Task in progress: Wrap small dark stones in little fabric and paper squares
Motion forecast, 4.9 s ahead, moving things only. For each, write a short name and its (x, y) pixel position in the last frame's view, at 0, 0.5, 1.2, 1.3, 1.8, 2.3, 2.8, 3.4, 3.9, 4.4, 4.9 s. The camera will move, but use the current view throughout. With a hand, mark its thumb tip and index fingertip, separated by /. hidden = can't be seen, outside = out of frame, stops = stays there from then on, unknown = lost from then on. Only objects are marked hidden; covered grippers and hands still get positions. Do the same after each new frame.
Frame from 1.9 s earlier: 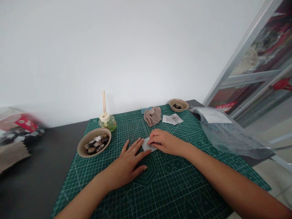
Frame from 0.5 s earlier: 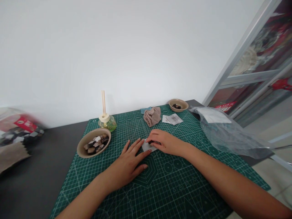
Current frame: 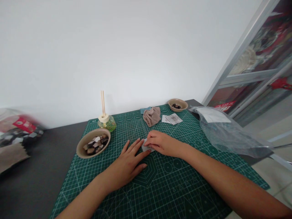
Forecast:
right hand: (150, 145)/(145, 147) (151, 145)/(148, 146) (151, 146)/(147, 146) (150, 146)/(147, 148) (151, 146)/(147, 147) (152, 144)/(150, 145) (150, 145)/(145, 146) (151, 144)/(148, 144) stops

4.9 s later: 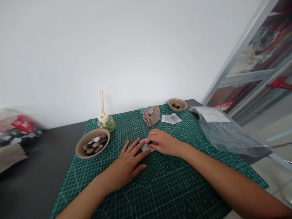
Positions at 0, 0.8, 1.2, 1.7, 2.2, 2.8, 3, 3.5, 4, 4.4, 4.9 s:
right hand: (151, 145)/(148, 145) (150, 145)/(145, 144) (151, 144)/(148, 145) (150, 146)/(147, 146) (152, 139)/(148, 138) (152, 143)/(148, 140) (151, 144)/(147, 141) (151, 143)/(148, 140) (150, 144)/(148, 141) (150, 145)/(148, 141) (151, 145)/(150, 141)

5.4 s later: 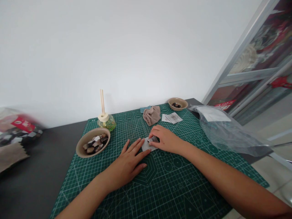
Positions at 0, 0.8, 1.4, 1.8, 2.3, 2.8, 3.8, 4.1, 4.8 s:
right hand: (151, 144)/(151, 140) (151, 144)/(152, 141) (152, 143)/(150, 141) (151, 144)/(149, 143) (151, 143)/(146, 142) (151, 143)/(146, 145) (151, 144)/(149, 145) stops

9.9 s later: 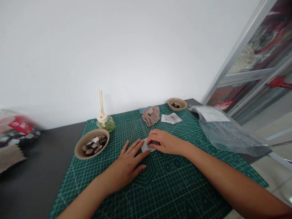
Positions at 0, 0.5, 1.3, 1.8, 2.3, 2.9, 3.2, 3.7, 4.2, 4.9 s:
right hand: (150, 146)/(146, 146) (151, 146)/(148, 147) (151, 147)/(148, 148) (152, 146)/(148, 147) (150, 142)/(148, 143) (151, 146)/(147, 147) (151, 146)/(147, 146) (150, 145)/(146, 146) (148, 140)/(147, 142) (148, 142)/(145, 141)

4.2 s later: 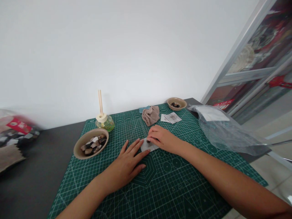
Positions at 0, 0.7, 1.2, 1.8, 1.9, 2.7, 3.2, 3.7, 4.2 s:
small grey paper square: (148, 145) (147, 145) (147, 145) (147, 145) (147, 145) (145, 139) (148, 134) (156, 126) (158, 126)
right hand: (147, 140)/(147, 142) (147, 142)/(145, 141) (148, 143)/(146, 143) (150, 143)/(147, 143) (151, 143)/(147, 143) (153, 143)/(144, 139) (153, 140)/(147, 135) (161, 130)/(154, 125) (151, 135)/(150, 132)

